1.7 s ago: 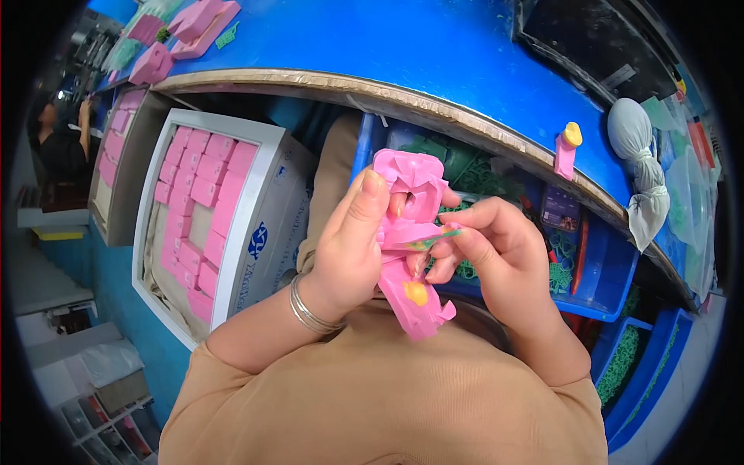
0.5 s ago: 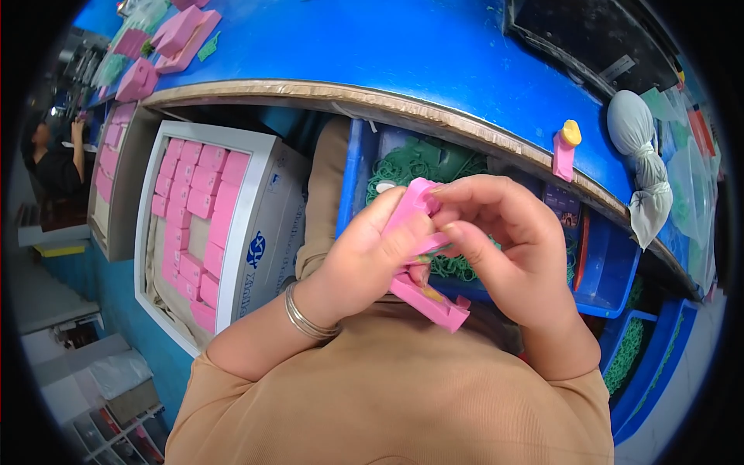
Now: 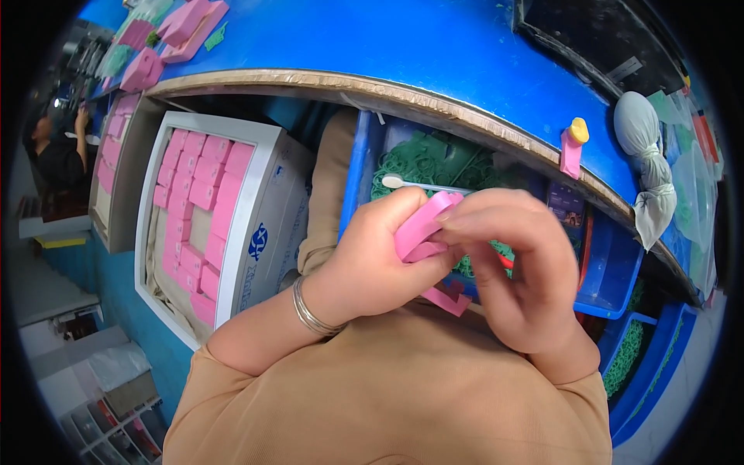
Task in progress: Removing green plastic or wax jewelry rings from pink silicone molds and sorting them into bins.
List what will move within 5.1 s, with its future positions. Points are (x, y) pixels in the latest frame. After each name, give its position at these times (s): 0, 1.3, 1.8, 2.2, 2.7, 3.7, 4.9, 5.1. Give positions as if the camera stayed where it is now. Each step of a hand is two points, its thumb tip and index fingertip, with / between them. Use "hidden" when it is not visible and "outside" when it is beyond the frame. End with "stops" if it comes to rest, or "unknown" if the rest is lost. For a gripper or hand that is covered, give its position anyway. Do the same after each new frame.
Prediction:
pink silicone mold: (428, 236) (420, 218) (437, 27) stops
green wax ring: hidden (457, 233) (521, 162) (472, 184) (459, 196) (452, 201) (469, 218) (468, 219)
left hand: (459, 256)/(449, 221) (420, 190)/(427, 186) (428, 43)/outside (482, 218)/(479, 187) (464, 227)/(467, 215) (462, 224)/(457, 213) (472, 246)/(478, 232) (466, 244)/(468, 229)
right hand: (473, 237)/(460, 227) (472, 243)/(477, 234) (542, 202)/(515, 161) (498, 225)/(509, 182) (498, 216)/(489, 190) (465, 217)/(456, 213) (494, 231)/(482, 217) (488, 235)/(482, 216)

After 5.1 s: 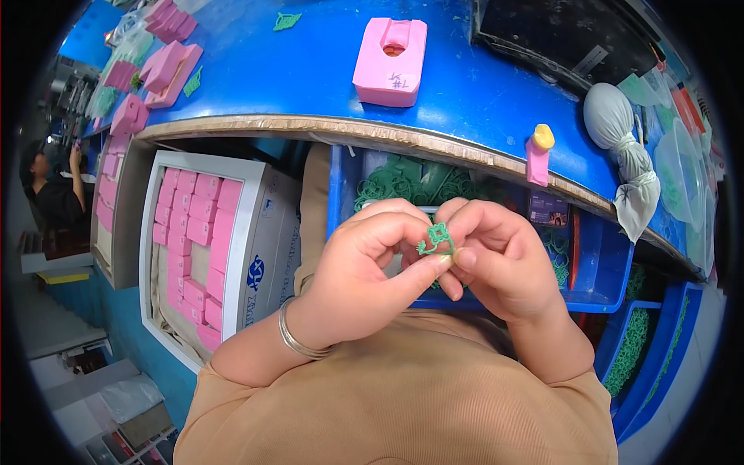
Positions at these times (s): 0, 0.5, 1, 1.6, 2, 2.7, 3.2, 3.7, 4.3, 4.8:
pink silicone mold: (391, 60) (391, 60) (391, 60) (391, 60) (391, 60) (391, 60) (434, 76) (436, 100) (431, 188) (470, 169)
green wax ring: (437, 239) (444, 245) (449, 243) (454, 227) (543, 203) hidden hidden hidden hidden hidden
white cloth powder pouch: (621, 151) (621, 151) (621, 151) (621, 151) (621, 151) (621, 151) (621, 151) (621, 151) (483, 132) (607, 129)
left hand: (439, 263)/(440, 248) (441, 266)/(455, 222) (437, 264)/(445, 224) (392, 209)/(408, 236) (438, 275)/(422, 283) (410, 268)/(407, 244) (433, 119)/(406, 72) (413, 51)/(438, 56) (408, 70)/(469, 93) (475, 200)/(468, 133)
right hand: (456, 253)/(448, 237) (450, 252)/(454, 242) (453, 252)/(456, 242) (466, 235)/(466, 241) (545, 221)/(551, 208) unknown

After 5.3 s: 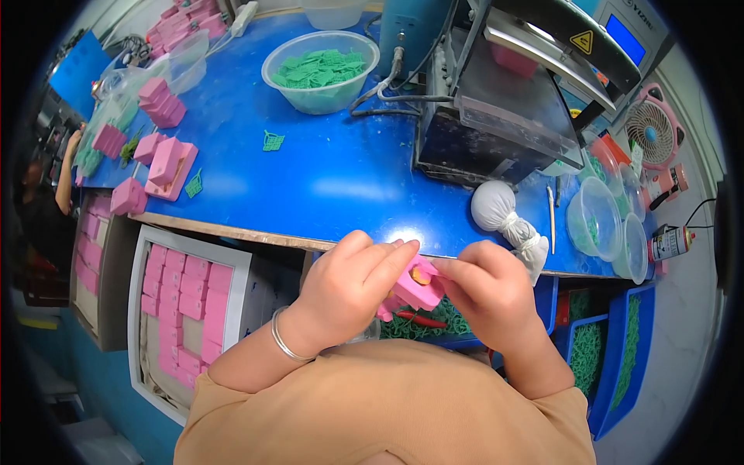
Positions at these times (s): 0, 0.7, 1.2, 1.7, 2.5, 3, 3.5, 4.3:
pink silicone mold: (413, 287) (419, 319) (431, 308) (420, 279) (421, 251) (423, 265) (417, 266) (342, 238)
pink silicone mold: (514, 60) (514, 60) (514, 60) (514, 60) (514, 60) (514, 60) (514, 60) (545, 103)
clear plastic plate: (514, 108) (514, 108) (514, 108) (514, 108) (514, 108) (514, 108) (514, 108) (522, 182)
left hand: (387, 279)/(415, 245) (411, 315)/(421, 294) (431, 308)/(432, 283) (412, 274)/(404, 246) (416, 267)/(419, 218) (412, 279)/(412, 227) (422, 300)/(425, 236) (388, 318)/(328, 164)
right hand: (450, 283)/(446, 266) (415, 298)/(444, 279) (422, 268)/(444, 266) (424, 275)/(431, 248) (432, 267)/(445, 246) (426, 282)/(439, 240) (424, 280)/(428, 245) (563, 227)/(514, 209)

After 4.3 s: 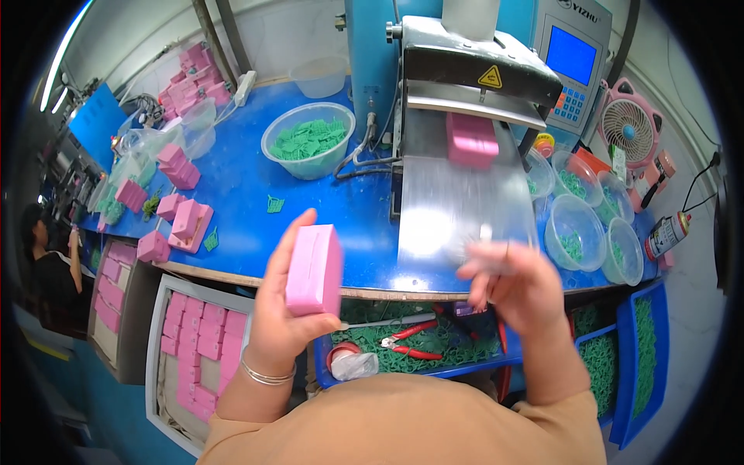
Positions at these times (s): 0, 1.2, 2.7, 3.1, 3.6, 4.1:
pink silicone mold: (314, 270) (418, 277) hidden hidden hidden hidden
pink silicone mold: (472, 139) (319, 234) (188, 359) (211, 364) hidden hidden
clear plastic plate: (465, 212) (445, 284) hidden hidden hidden hidden
pink silicone mold: hidden hidden hidden hidden (208, 395) (194, 371)
left hand: (350, 327)/(311, 219) (415, 306)/(420, 280) (199, 361)/(178, 351) (209, 372)/(203, 368) (216, 401)/(201, 385) (217, 375)/(195, 362)
right hand: (517, 244)/(472, 237) (433, 346)/(409, 308) (547, 163)/(527, 162) (550, 168)/(530, 168) (538, 168)/(521, 171) (432, 301)/(428, 298)

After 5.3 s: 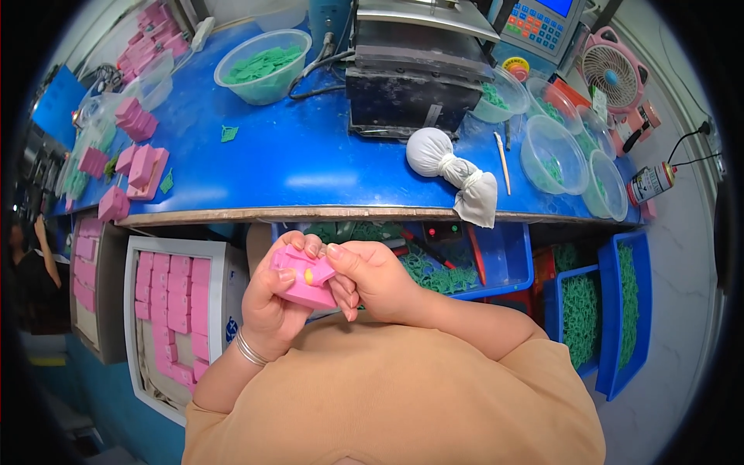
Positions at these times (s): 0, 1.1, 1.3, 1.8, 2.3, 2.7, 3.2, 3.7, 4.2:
pink silicone mold: (305, 279) (341, 296) (308, 258) (312, 284) (333, 301) (341, 305) (338, 299) (339, 296) (366, 297)
pink and yellow mold insert: (316, 274) (377, 155) stops
left hand: (285, 273)/(301, 247) (338, 294)/(363, 262) (300, 267)/(327, 243) (300, 287)/(325, 264) (324, 302)/(344, 283) (335, 304)/(351, 287) (333, 295)/(349, 283) (335, 292)/(349, 279) (368, 314)/(366, 270)
right hand: (334, 243)/(343, 284) (340, 285)/(339, 266) (376, 270)/(386, 257) (458, 251)/(456, 241) (443, 276)/(456, 281) (457, 285)/(473, 277) (455, 260)/(465, 254) (472, 266)/(459, 242) (399, 304)/(391, 282)

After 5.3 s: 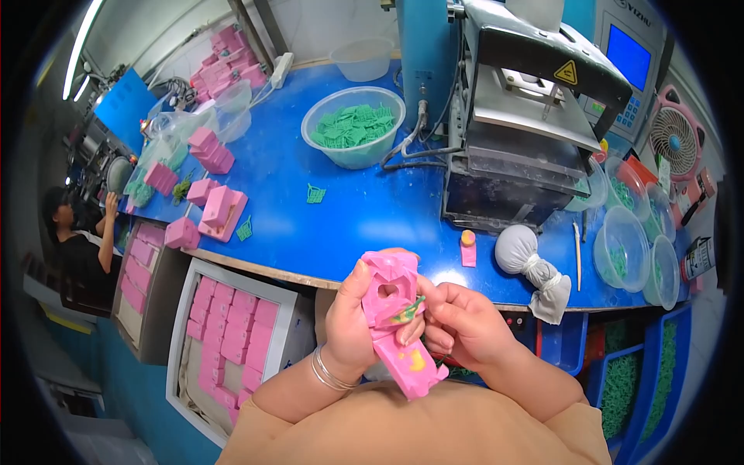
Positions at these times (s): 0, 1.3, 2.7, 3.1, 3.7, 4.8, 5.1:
pink silicone mold: (398, 316) (410, 314) (384, 251) stops
green wax ring: (410, 310) (409, 316) (463, 273) (431, 297) (435, 324) (451, 335) (451, 334)
left hand: (345, 257)/(406, 256) (395, 283)/(420, 262) (403, 268)/(369, 221) (443, 321)/(440, 300) (433, 325)/(440, 313) (445, 348)/(444, 330) (442, 346)/(443, 329)
right hand: (434, 306)/(428, 309) (425, 320)/(422, 309) (479, 291)/(465, 275) (455, 310)/(448, 281) (440, 339)/(436, 333) (446, 339)/(449, 333) (447, 335)/(450, 327)

